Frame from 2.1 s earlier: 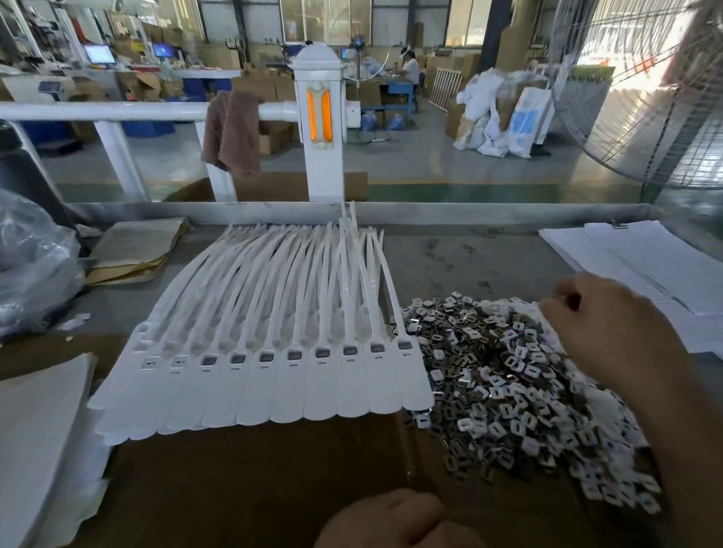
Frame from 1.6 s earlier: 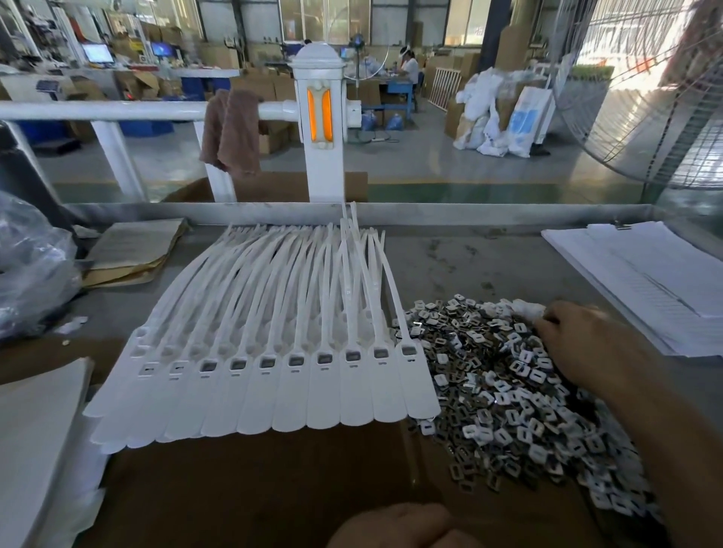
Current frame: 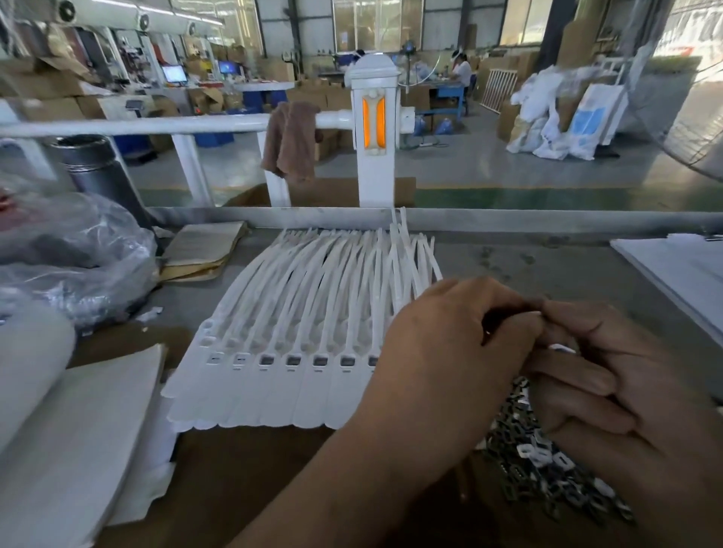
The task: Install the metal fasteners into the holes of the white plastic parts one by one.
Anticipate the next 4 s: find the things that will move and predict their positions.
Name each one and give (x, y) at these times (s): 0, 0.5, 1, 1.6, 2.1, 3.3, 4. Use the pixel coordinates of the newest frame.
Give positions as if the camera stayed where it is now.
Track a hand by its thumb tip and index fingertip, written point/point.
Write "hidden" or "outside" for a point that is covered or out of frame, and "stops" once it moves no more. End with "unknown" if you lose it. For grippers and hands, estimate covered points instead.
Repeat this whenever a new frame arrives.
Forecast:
handful of small fasteners: hidden hidden (572, 378) (558, 355) (557, 354) (541, 369) (502, 401)

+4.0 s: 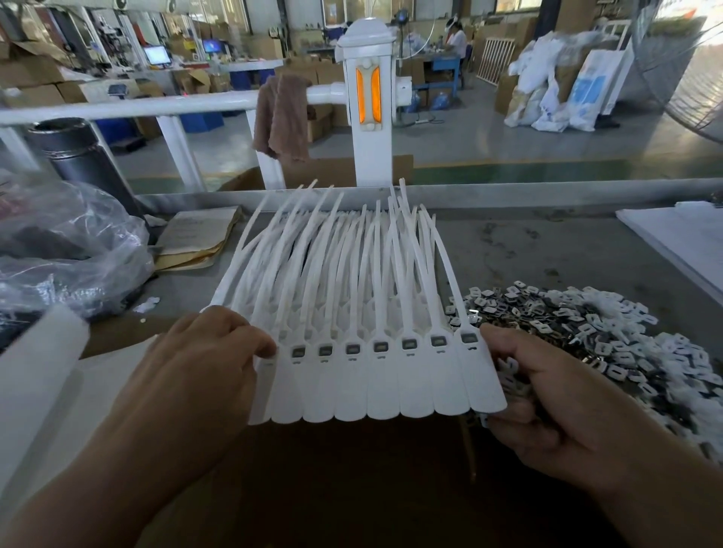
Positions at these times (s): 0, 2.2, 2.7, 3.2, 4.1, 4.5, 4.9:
handful of small fasteners: (513, 379) (554, 349) (571, 343) (564, 345) (567, 344) (570, 343) (575, 340)
small square fastener: hidden (521, 308) (335, 312) (296, 340) (295, 344) hidden hidden
left hand: (248, 360)/(273, 353) (531, 308)/(528, 301) (345, 325)/(345, 312) (298, 352)/(300, 344) (278, 363)/(291, 341) (259, 390)/(282, 349) (254, 410)/(288, 361)
right hand: (465, 334)/(440, 361) (504, 306)/(492, 380) (548, 292)/(535, 315) (538, 297)/(526, 318) (541, 297)/(526, 313) (544, 296)/(533, 314) (554, 295)/(541, 313)

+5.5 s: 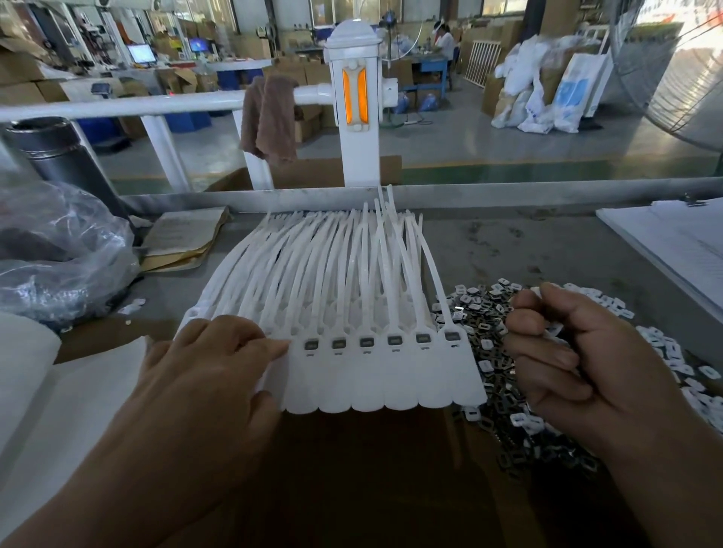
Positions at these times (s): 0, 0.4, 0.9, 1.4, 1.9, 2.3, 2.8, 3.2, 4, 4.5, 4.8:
handful of small fasteners: (554, 333) (556, 340) (566, 343) (552, 345) (539, 373) (557, 340) stops
small square fastener: hidden hidden hidden hidden (482, 330) (307, 324) (310, 338) (312, 342) hidden hidden hidden
left hand: (268, 389)/(282, 351) (459, 376)/(441, 305) (560, 351)/(543, 338) (515, 286)/(509, 293) (497, 329)/(495, 317) (318, 329)/(311, 321) (314, 342)/(309, 334) (315, 352)/(315, 334) (305, 435)/(311, 357) (300, 433)/(304, 358) (300, 428)/(301, 356)
right hand: (535, 289)/(523, 304) (565, 281)/(511, 285) (574, 267)/(513, 280) (523, 274)/(516, 319) (476, 328)/(462, 334) (522, 298)/(503, 317) (520, 299)/(503, 314) (524, 299)/(504, 311) stops

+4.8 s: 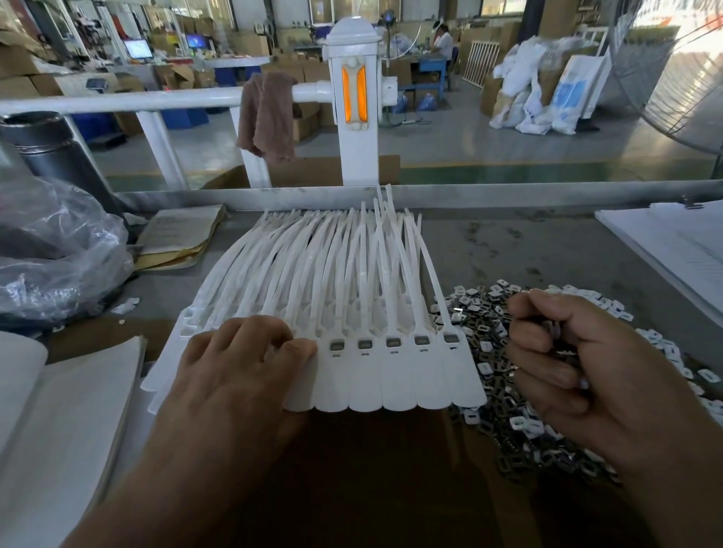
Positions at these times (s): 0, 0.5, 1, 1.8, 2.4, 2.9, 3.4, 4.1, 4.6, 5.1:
strip of white plastic seal ties: (327, 319) (335, 314) (335, 314) (335, 314) (335, 314) (335, 314) (335, 314) (327, 316) (326, 317) (344, 314)
handful of small fasteners: (560, 342) (572, 348) (564, 337) (557, 346) (531, 383) (552, 348) (558, 347) (555, 346) (558, 344) (563, 344)
small square fastener: hidden hidden hidden (524, 285) (482, 340) (335, 337) (338, 342) hidden hidden (341, 341)
left hand: (298, 431)/(299, 357) (333, 435)/(325, 308) (536, 331)/(524, 302) (524, 284)/(522, 302) (501, 346)/(483, 330) (344, 349)/(334, 336) (346, 344)/(338, 334) (344, 444)/(344, 342) (322, 434)/(327, 359) (377, 350)/(359, 272)
right hand: (527, 300)/(509, 314) (558, 280)/(534, 289) (595, 263)/(509, 281) (527, 282)/(521, 337) (491, 320)/(492, 369) (518, 295)/(504, 326) (525, 296)/(508, 323) (524, 295)/(507, 323) (524, 294)/(510, 320) (570, 272)/(504, 284)

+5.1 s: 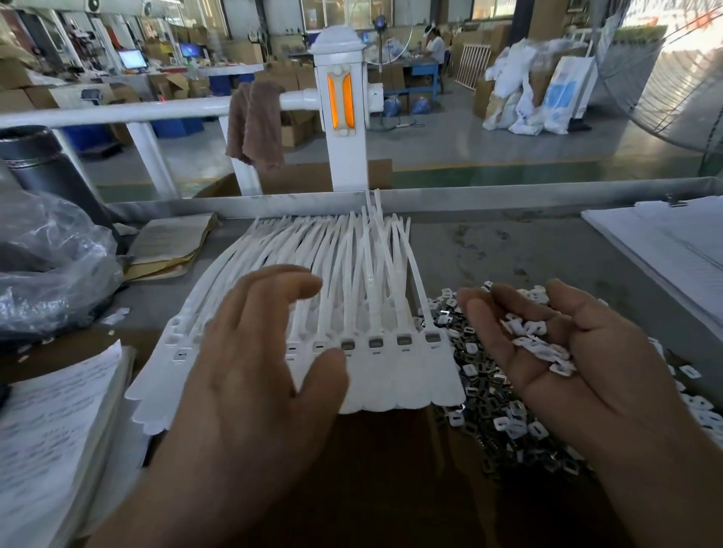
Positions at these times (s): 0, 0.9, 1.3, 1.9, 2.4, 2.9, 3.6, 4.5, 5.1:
handful of small fasteners: (540, 345) (539, 357) (532, 348) (531, 346) (530, 345) (535, 345) (515, 358) (537, 358) (525, 346)
small square fastener: hidden hidden (498, 294) (349, 312) (349, 341) stops
left hand: (352, 355)/(334, 279) (504, 301)/(505, 311) (494, 293)/(500, 296) (360, 318)/(357, 316) (349, 346)/(349, 337) (344, 376)/(343, 333) (343, 436)/(341, 353) (391, 418)/(351, 282) (488, 312)/(486, 288)
right hand: (544, 273)/(483, 286) (528, 284)/(468, 291) (497, 293)/(508, 345) (497, 305)/(485, 325) (497, 303)/(480, 323) (503, 303)/(486, 321) (476, 322)/(466, 339) (514, 288)/(495, 304) (549, 266)/(462, 286)

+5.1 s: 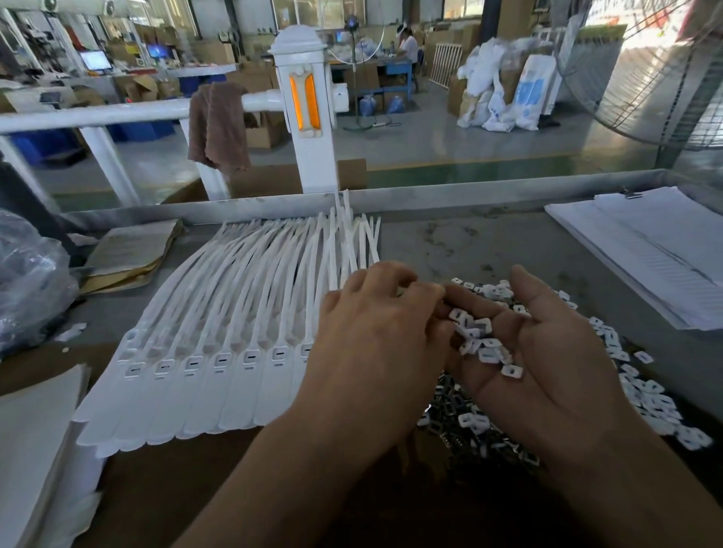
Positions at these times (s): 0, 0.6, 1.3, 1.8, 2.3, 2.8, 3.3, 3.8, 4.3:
handful of small fasteners: (483, 342) (484, 356) (487, 344) (479, 353) (470, 361) (464, 381) (489, 347) (495, 346) (469, 364)
small square fastener: hidden hidden hidden hidden (417, 320) (402, 339) (333, 342) (335, 344) hidden
left hand: (444, 310)/(445, 287) (458, 328)/(463, 317) (455, 291)/(450, 302) (458, 313)/(448, 305) (426, 323)/(423, 301) (403, 343)/(404, 334) (337, 345)/(328, 340) (349, 343)/(343, 328) (369, 444)/(342, 315)
right hand: (503, 262)/(421, 285) (484, 273)/(413, 297) (452, 283)/(457, 323) (444, 301)/(450, 335) (430, 310)/(438, 361) (414, 331)/(428, 368) (451, 302)/(442, 320) (456, 300)/(444, 316) (427, 329)/(423, 344)

